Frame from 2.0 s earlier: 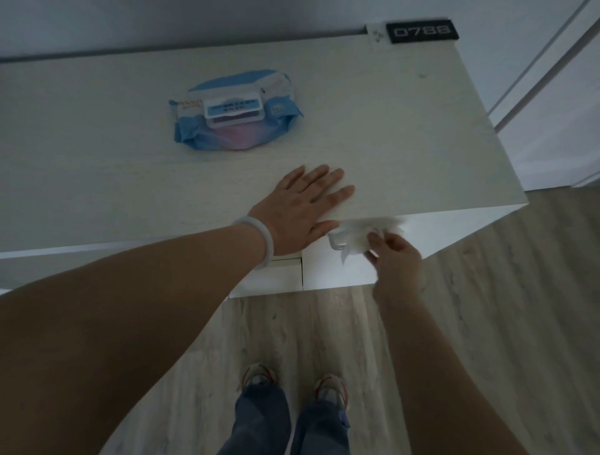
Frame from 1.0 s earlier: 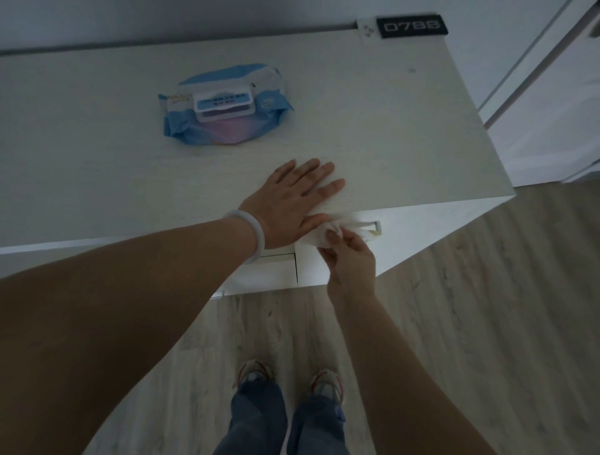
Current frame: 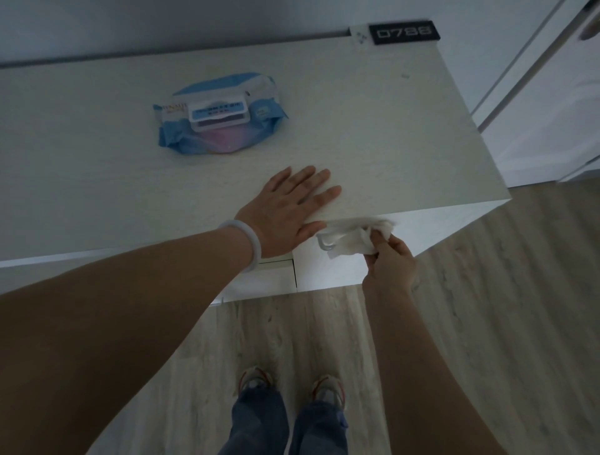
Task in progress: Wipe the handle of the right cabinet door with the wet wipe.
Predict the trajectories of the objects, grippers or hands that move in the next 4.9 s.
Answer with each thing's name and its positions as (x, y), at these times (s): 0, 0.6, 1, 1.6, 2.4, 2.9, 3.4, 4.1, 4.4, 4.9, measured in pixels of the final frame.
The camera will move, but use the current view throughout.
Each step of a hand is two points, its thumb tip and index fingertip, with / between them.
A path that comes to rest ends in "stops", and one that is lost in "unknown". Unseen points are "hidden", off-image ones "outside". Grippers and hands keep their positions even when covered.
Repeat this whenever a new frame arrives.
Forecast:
white wet wipe: (354, 239) (318, 247) (318, 251) (363, 250) (321, 246) (369, 251) (363, 244) (335, 242) (331, 255) (331, 256)
right hand: (372, 233)/(375, 233) (324, 242)/(328, 237) (326, 245)/(323, 236) (371, 232)/(371, 232) (316, 241)/(321, 228) (374, 239)/(374, 234) (362, 238)/(366, 237) (329, 238)/(332, 234) (336, 241)/(337, 235) (354, 226)/(341, 234)

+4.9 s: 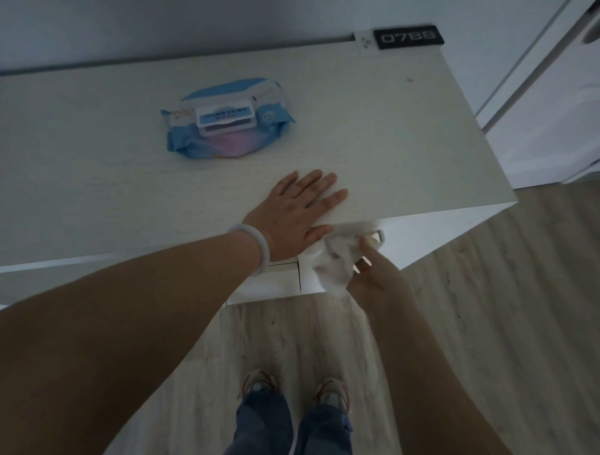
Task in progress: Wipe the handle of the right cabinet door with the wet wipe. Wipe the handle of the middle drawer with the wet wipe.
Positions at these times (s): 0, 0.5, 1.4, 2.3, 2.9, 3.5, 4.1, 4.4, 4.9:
white wet wipe: (337, 259) (344, 251) (340, 289) (173, 337) (150, 306) (167, 294) (147, 301) (144, 302) (149, 299)
left hand: (327, 224)/(338, 189) (327, 224)/(338, 189) (302, 262)/(318, 219) (97, 335)/(110, 325) (136, 288)/(154, 269) stops
right hand: (361, 230)/(347, 238) (343, 244)/(342, 242) (353, 270)/(341, 265) (182, 334)/(182, 322) (159, 306)/(151, 290) (179, 293)/(180, 295) (155, 289)/(156, 293) (151, 293)/(150, 292) (155, 298)/(153, 294)

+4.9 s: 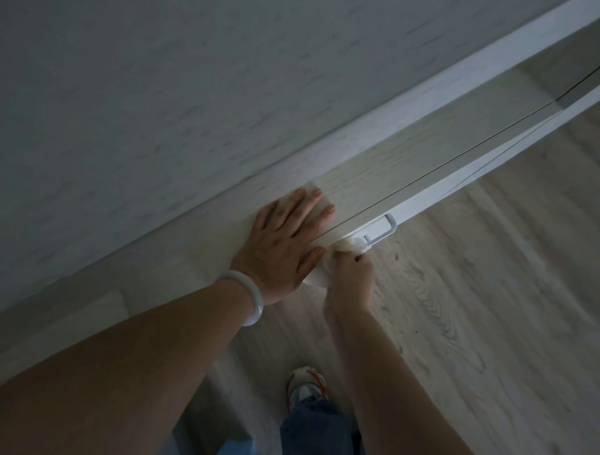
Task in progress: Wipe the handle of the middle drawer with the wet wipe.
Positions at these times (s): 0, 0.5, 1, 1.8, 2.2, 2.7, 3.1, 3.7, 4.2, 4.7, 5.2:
white wet wipe: (330, 261) (334, 268) (333, 269) (338, 263) (343, 268) (379, 242) (375, 246) (386, 237) (359, 247) (364, 244) (384, 236)
right hand: (339, 255)/(332, 251) (339, 258)/(336, 248) (341, 251)/(335, 252) (345, 245)/(352, 241) (354, 245)/(358, 245) (402, 226)/(386, 229) (385, 226)/(391, 230) (370, 232)/(372, 229) (346, 242)/(348, 239) (352, 254)/(351, 244) (394, 222)/(384, 222)

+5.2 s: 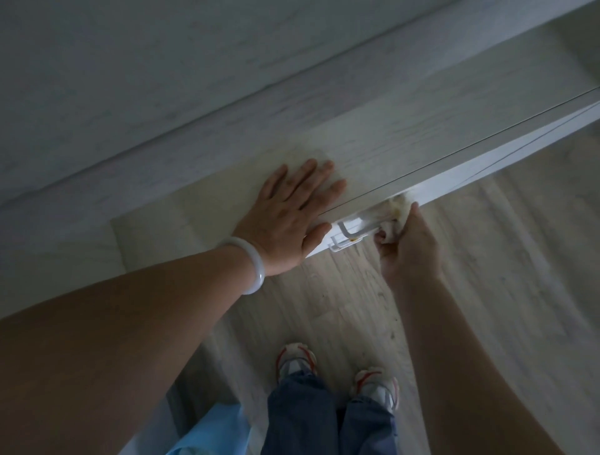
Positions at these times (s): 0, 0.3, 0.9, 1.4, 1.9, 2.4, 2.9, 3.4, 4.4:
white wet wipe: (394, 218) (366, 230) (399, 206) (385, 216) (388, 216) (372, 225) (374, 225) (352, 229) (360, 227)
right hand: (406, 204)/(396, 203) (376, 220)/(369, 224) (395, 203)/(393, 210) (374, 209)/(376, 214) (393, 206)/(383, 216) (387, 226)/(390, 208) (371, 234)/(375, 213) (348, 252)/(352, 217) (356, 225)/(362, 208)

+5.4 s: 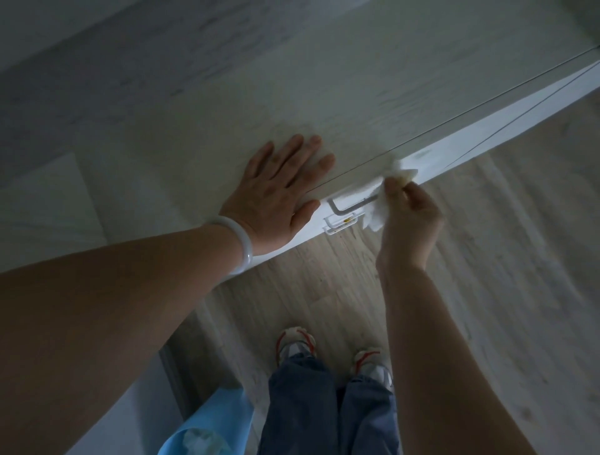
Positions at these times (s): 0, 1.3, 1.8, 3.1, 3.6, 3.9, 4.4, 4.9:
white wet wipe: (382, 199) (354, 215) (387, 198) (340, 235) (367, 220) (329, 234) (324, 229) (395, 195)
right hand: (391, 181)/(386, 189) (344, 200)/(345, 198) (383, 183)/(385, 186) (339, 212)/(338, 202) (365, 203)/(367, 198) (333, 216)/(334, 212) (332, 211)/(330, 212) (423, 192)/(397, 175)

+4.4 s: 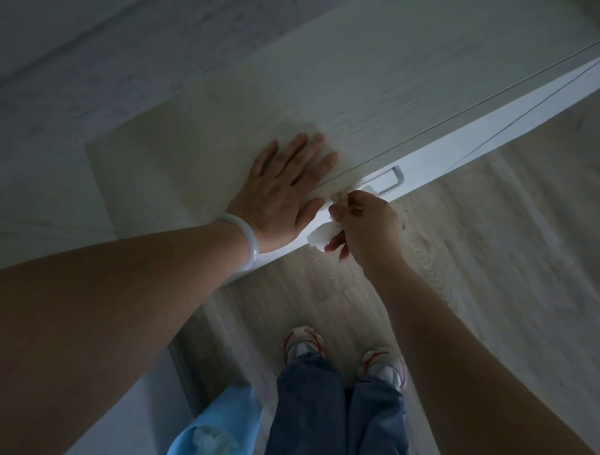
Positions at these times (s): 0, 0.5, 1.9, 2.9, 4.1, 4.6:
white wet wipe: (329, 226) (400, 192) (392, 184) (372, 200) (345, 212) (362, 205)
right hand: (337, 208)/(335, 209) (429, 188)/(402, 172) (393, 179)/(387, 182) (382, 185)/(389, 186) (347, 197)/(344, 201) (368, 190)/(367, 189)

